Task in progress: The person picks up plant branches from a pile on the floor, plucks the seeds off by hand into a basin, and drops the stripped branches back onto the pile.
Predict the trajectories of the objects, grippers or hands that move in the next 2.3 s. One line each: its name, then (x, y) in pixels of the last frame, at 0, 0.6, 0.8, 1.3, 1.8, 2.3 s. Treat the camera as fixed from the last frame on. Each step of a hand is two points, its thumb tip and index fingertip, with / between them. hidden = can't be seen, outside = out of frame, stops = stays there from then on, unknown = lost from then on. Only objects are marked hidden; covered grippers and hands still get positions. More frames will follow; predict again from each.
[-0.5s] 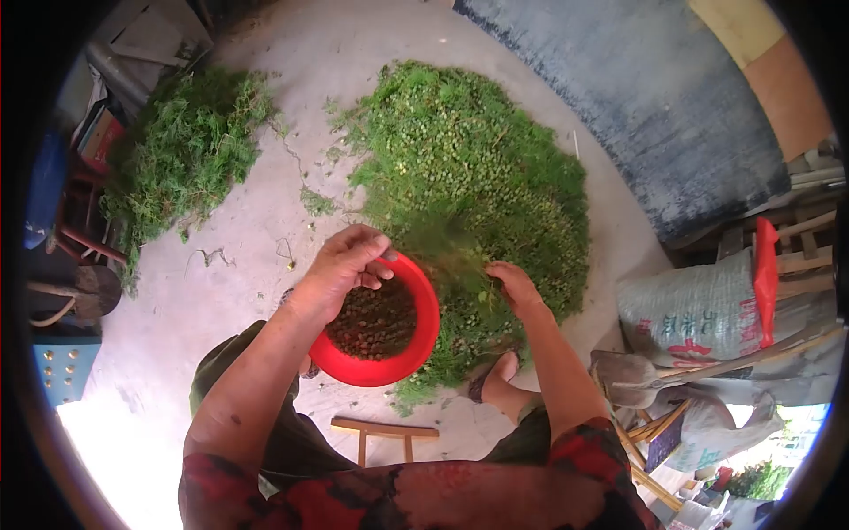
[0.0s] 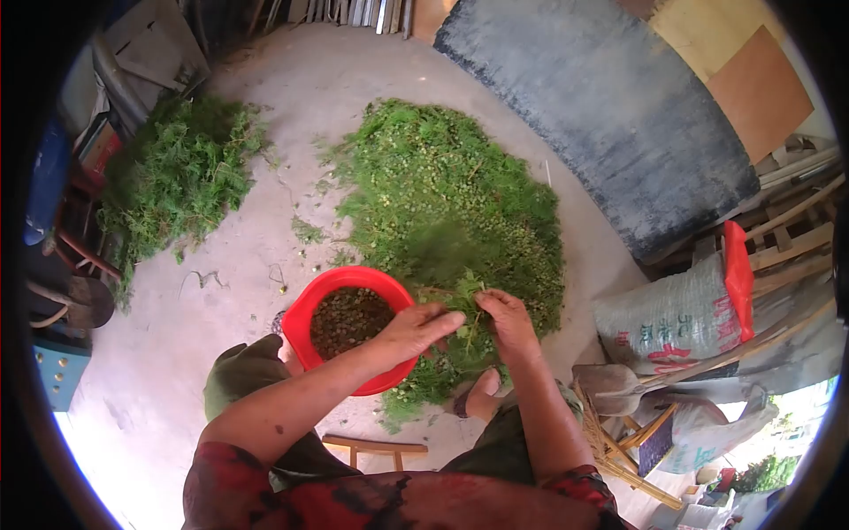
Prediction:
leafy green branch with seed pods: (466, 302) (424, 299) (432, 292) (426, 318) (388, 270) (377, 263)
left hand: (463, 324)/(454, 326) (425, 318)/(408, 330) (425, 330)/(398, 339) (408, 322)/(411, 299) (381, 276)/(392, 261) (397, 248)/(413, 262)
right hand: (481, 294)/(473, 295) (441, 297)/(437, 296) (451, 287)/(444, 285) (437, 303)/(423, 311) (552, 302)/(555, 300) (488, 281)/(478, 265)

